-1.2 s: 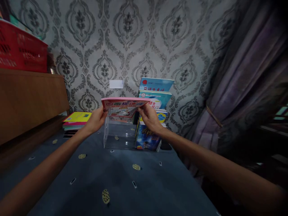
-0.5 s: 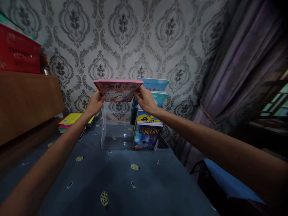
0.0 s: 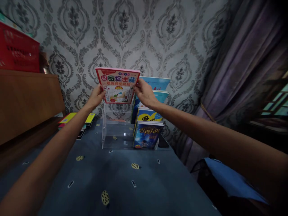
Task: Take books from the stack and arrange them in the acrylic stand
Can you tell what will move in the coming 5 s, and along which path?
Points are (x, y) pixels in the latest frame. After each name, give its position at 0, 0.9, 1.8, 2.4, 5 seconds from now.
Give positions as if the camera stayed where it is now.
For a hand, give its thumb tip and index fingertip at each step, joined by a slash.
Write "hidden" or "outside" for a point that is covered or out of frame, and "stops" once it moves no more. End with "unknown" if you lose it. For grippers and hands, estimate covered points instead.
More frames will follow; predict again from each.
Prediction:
red-bordered picture puzzle book: (118, 88) (119, 93) stops
left hand: (106, 93)/(107, 88) (111, 97)/(113, 92) (111, 95)/(112, 93) (112, 95)/(112, 94) (102, 94)/(104, 97)

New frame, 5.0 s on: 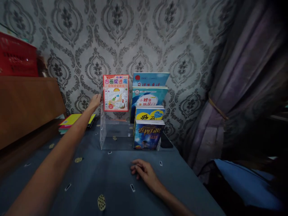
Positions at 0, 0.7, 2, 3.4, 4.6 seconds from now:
yellow math workbook: (75, 119) (75, 119) (77, 124) (74, 153) (74, 165)
left hand: (99, 95)/(102, 97) (90, 125)/(88, 123) (81, 132)/(81, 126) (72, 144)/(70, 141) (73, 150)/(70, 145)
right hand: (133, 164)/(131, 164) (132, 164)/(130, 164) (132, 165)/(130, 165) (132, 166)/(129, 166) (132, 170)/(128, 171)

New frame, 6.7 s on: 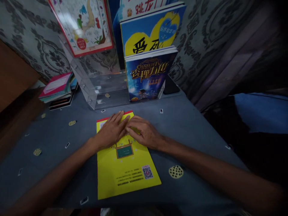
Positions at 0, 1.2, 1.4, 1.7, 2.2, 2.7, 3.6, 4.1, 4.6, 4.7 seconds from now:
yellow math workbook: (125, 153) (128, 147) (126, 148) (126, 148) (126, 148) (126, 148) (122, 158) (120, 160) stops
left hand: (128, 130)/(129, 117) (106, 122)/(105, 112) (104, 123)/(104, 114) (105, 124)/(105, 114) (108, 125)/(110, 121) (110, 119)/(114, 114) (144, 130)/(136, 130) (142, 128)/(135, 132) (143, 128)/(136, 133) (144, 129)/(136, 133)
right hand: (127, 127)/(128, 134) (137, 118)/(136, 110) (128, 125)/(121, 118) (111, 134)/(103, 126) (127, 123)/(123, 114) (146, 117)/(139, 109) (151, 112)/(145, 105) stops

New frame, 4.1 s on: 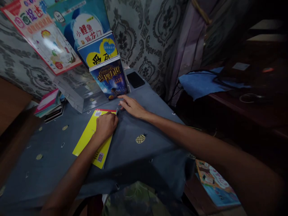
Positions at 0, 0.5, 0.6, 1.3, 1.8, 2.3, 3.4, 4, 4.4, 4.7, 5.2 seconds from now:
yellow math workbook: (96, 136) (95, 136) (96, 135) (101, 134) (107, 128) (107, 128) (103, 127) stops
left hand: (115, 116)/(114, 121) (116, 116)/(114, 121) (117, 116)/(115, 122) (113, 120)/(116, 115) (113, 116)/(115, 110) (113, 117)/(118, 114) (120, 144)/(120, 139) (118, 139)/(120, 139) (117, 139)/(121, 140) (118, 141)/(120, 140) (117, 146)/(120, 142)
right hand: (119, 102)/(115, 99) (120, 102)/(116, 99) (120, 102)/(116, 99) (117, 107)/(115, 107) (118, 107)/(114, 106) (118, 114)/(114, 115) (121, 133)/(117, 135) (123, 130)/(118, 131) (122, 131)/(118, 132) (122, 133)/(118, 134) (123, 145)/(120, 145)

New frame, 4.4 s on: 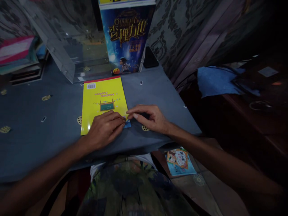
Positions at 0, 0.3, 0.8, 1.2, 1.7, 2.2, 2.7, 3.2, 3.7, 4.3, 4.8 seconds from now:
left hand: (125, 123)/(126, 124) (125, 125)/(125, 125) (121, 130)/(124, 126) (89, 142)/(95, 134) (80, 143)/(88, 135) (75, 144)/(86, 136) (74, 141)/(85, 132) (113, 121)/(121, 114) (122, 86)/(123, 80) (90, 91)/(92, 85) (90, 92)/(92, 85)
right hand: (133, 115)/(126, 115) (132, 117)/(125, 118) (130, 130)/(124, 130) (130, 132)/(123, 129) (108, 138)/(104, 132) (81, 154)/(76, 124) (117, 136)/(109, 117) (131, 136)/(119, 121) (132, 138)/(121, 121) (127, 131)/(116, 119) (98, 93)/(99, 82)

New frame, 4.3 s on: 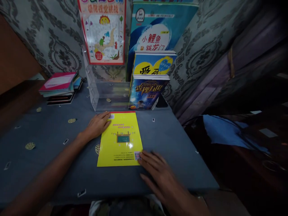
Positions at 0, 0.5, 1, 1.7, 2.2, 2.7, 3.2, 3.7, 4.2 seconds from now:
yellow math workbook: (122, 138) (122, 138) (120, 138) (124, 161) (126, 173) (119, 160) (126, 113) (126, 130) (124, 142)
left hand: (109, 121)/(110, 115) (108, 121)/(110, 115) (108, 121)/(111, 115) (108, 139)/(110, 130) (107, 146)/(111, 136) (101, 134)/(109, 134) (107, 122)/(111, 117) (107, 124)/(103, 112) (105, 126)/(107, 123)
right hand: (142, 171)/(133, 157) (115, 124)/(117, 113) (123, 142)/(123, 128) (130, 184)/(126, 155) (149, 193)/(131, 182) (151, 165)/(136, 152) (143, 117)/(135, 114) (140, 133)/(133, 130) (135, 138)/(138, 143)

